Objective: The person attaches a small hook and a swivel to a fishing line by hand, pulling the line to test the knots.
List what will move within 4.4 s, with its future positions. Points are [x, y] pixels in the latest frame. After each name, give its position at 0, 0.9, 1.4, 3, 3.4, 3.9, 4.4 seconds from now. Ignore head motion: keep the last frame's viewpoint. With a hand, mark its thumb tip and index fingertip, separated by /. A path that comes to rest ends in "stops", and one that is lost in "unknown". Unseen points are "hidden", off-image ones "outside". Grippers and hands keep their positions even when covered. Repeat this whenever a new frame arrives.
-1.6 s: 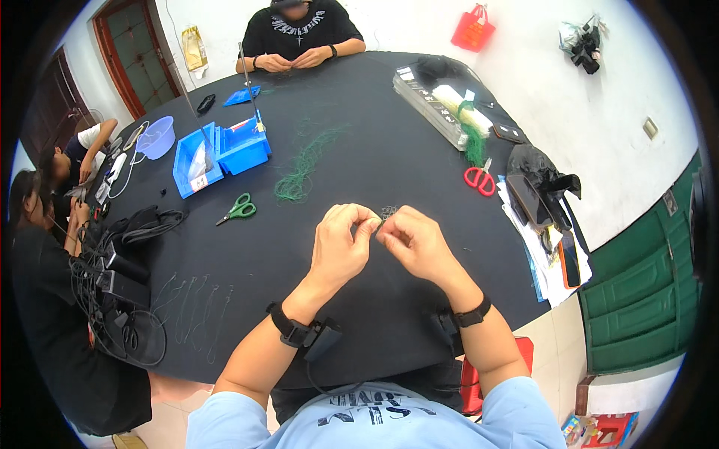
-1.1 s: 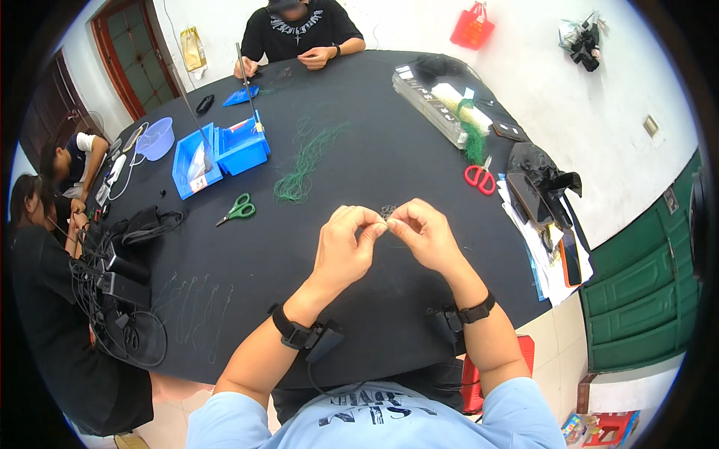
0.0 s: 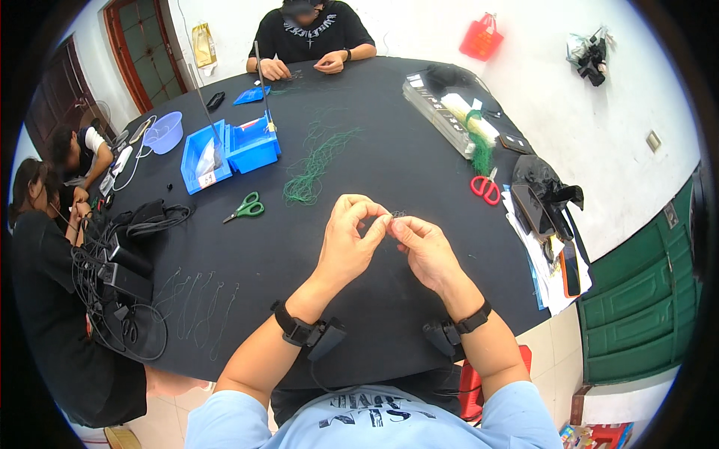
green fishing line with hook and swivel: [391, 221] [399, 220] [406, 212] [433, 217] [396, 234] [393, 248] [400, 238]
left hand: [387, 220]/[383, 216] [393, 226]/[392, 226] [387, 218]/[387, 218] [354, 192]/[357, 197] [393, 229]/[393, 230] [394, 241]/[387, 230] [396, 231]/[395, 230]
right hand: [398, 223]/[388, 225] [400, 220]/[400, 218] [427, 208]/[427, 204] [495, 184]/[492, 187] [399, 233]/[400, 235] [398, 245]/[396, 246] [402, 237]/[397, 239]

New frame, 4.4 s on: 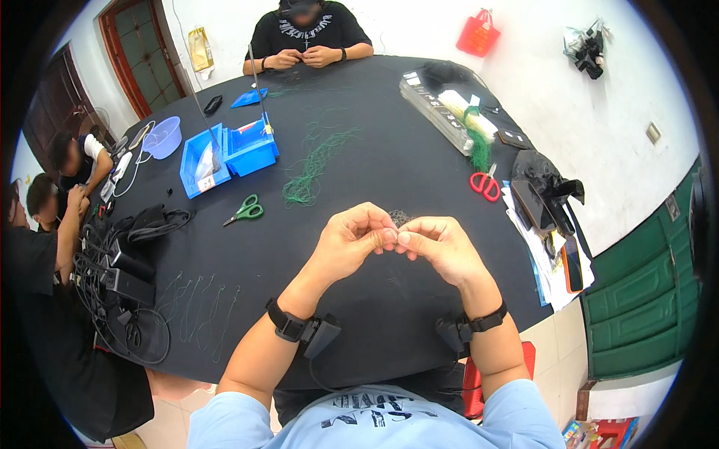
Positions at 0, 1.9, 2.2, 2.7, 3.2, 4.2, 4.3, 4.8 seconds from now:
green fishing line with hook and swivel: [398, 237] [229, 331] [227, 328] [238, 338] [237, 335] [232, 330] stops
left hand: [394, 230]/[393, 229] [228, 362]/[219, 350] [213, 349]/[203, 334] [244, 335]/[248, 334] [232, 363]/[234, 359] [228, 381]/[210, 370] [224, 378]/[206, 365] [293, 230]/[289, 220]
right hand: [400, 236]/[395, 238] [250, 301]/[252, 296] [248, 303]/[249, 298] [250, 329]/[253, 324] [256, 304]/[258, 299] [252, 281]/[257, 280] [249, 277]/[257, 277] [377, 205]/[379, 209]

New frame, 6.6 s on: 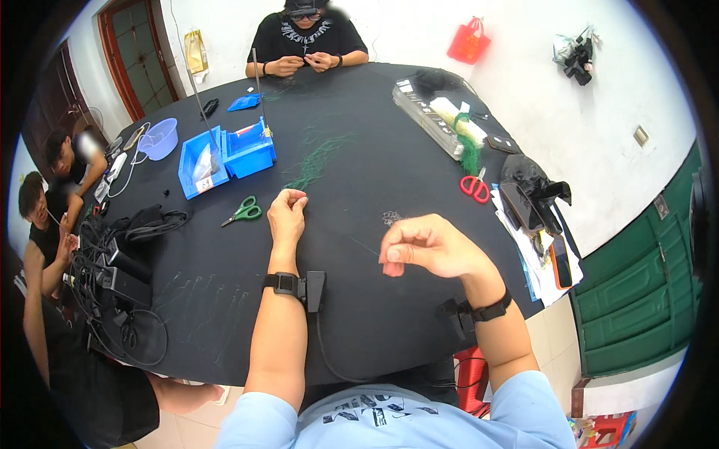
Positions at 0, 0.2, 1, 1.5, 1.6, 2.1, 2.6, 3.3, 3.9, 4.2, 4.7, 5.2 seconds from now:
green fishing line strand: [351, 236] [353, 239] [353, 202] [327, 277] [319, 276] [289, 243] [377, 220] [372, 236] [371, 241] [329, 252] [350, 261] [352, 261]
left hand: [302, 198]/[301, 196] [294, 201]/[296, 195] [266, 210]/[256, 195] [264, 204]/[257, 188] [266, 203]/[258, 187] [340, 175]/[342, 174] [369, 213]/[380, 211] [374, 235]/[374, 236] [369, 241]/[368, 241] [271, 205]/[280, 203] [322, 222]/[327, 222] [331, 227]/[335, 228]
right hand: [387, 252]/[383, 259] [399, 255]/[392, 260] [421, 138]/[418, 131] [405, 134]/[407, 132] [404, 133]/[409, 131] [399, 149]/[409, 155] [388, 219]/[394, 218] [379, 230]/[384, 228] [384, 236]/[384, 237] [417, 204]/[417, 202] [412, 217]/[415, 214] [413, 214]/[416, 216]

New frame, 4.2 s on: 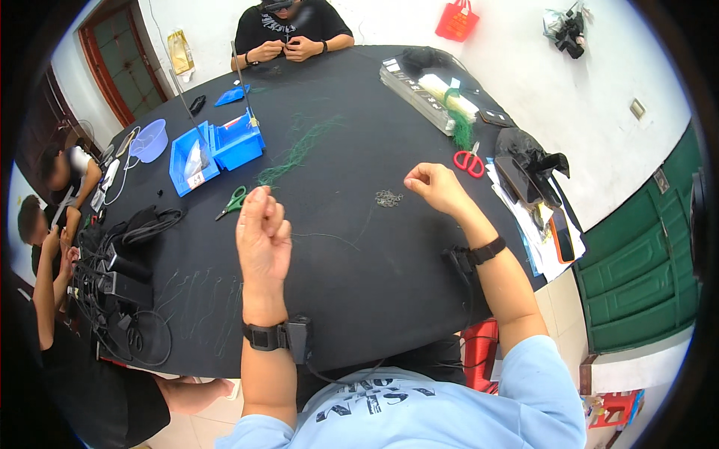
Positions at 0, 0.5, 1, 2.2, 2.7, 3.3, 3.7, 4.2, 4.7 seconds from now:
green fishing line strand: [320, 236] [343, 243] [346, 244] [311, 234] [314, 233] [311, 233] [310, 233] stops
small metal hook: hidden [401, 197] [404, 195] [367, 225] [368, 227] [364, 224] [367, 233] stops
left hand: [258, 193]/[267, 190] [312, 206]/[318, 206] [322, 210]/[326, 211] [364, 228]/[363, 228] [364, 228]/[367, 232] [357, 224]/[360, 226] [362, 231]/[366, 237] [362, 230]/[362, 233] [361, 227]/[360, 231]
right hand: [409, 181]/[410, 179] [406, 195]/[409, 192] [407, 192]/[410, 194] [373, 225]/[373, 221] [373, 221]/[369, 217] [372, 224]/[373, 219] [377, 236]/[377, 227] [377, 224]/[381, 220] [372, 227]/[372, 225]

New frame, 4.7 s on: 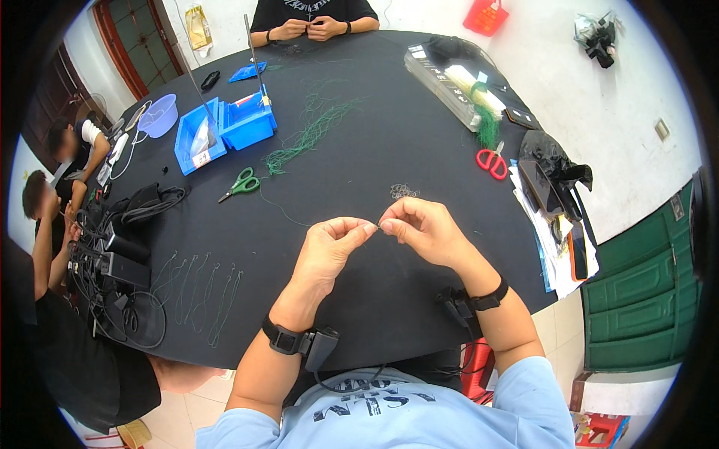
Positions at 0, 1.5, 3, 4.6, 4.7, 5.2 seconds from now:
green fishing line strand: [311, 227] [325, 225] [333, 227] [343, 229] stops
small metal hook: [380, 227] [385, 231] [390, 236] [401, 258] stops
left hand: [373, 225]/[371, 228] [376, 227]/[377, 226] [384, 233]/[387, 233] [396, 256]/[394, 258] stops
right hand: [385, 225]/[385, 223] [429, 173]/[412, 184] [433, 172]/[418, 174] [408, 257]/[433, 261] [409, 260]/[433, 264] [408, 264]/[428, 271]

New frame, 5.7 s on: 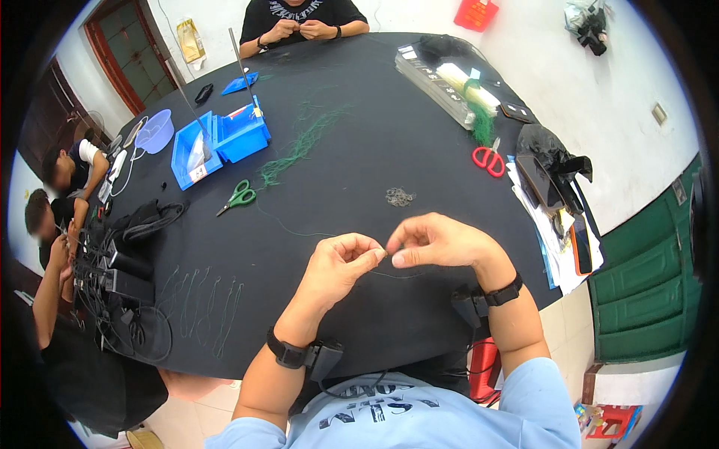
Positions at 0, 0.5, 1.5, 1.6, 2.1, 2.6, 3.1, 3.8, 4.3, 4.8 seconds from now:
green fishing line strand: [328, 235] [331, 236] [326, 235] [326, 235] [315, 235] [314, 235] [319, 234] [312, 235] [298, 236] [300, 237]
small metal hook: [385, 253] [392, 255] [386, 252] [386, 252] [376, 243] [379, 241] [378, 249] [375, 239] [362, 232] [366, 239]
left hand: [382, 252]/[383, 252] [388, 256]/[386, 257] [383, 252]/[383, 253] [382, 251]/[382, 253] [374, 243]/[375, 242] [373, 240]/[374, 240] [376, 250]/[375, 248] [369, 242]/[370, 242] [359, 228]/[359, 227] [362, 236]/[358, 237]
right hand: [394, 260]/[402, 260] [392, 237]/[396, 240] [391, 252]/[393, 252] [390, 251]/[391, 251] [382, 259]/[382, 251] [382, 242]/[386, 247] [386, 251]/[389, 244] [378, 237]/[381, 242] [368, 241]/[372, 242] [374, 245]/[379, 239]

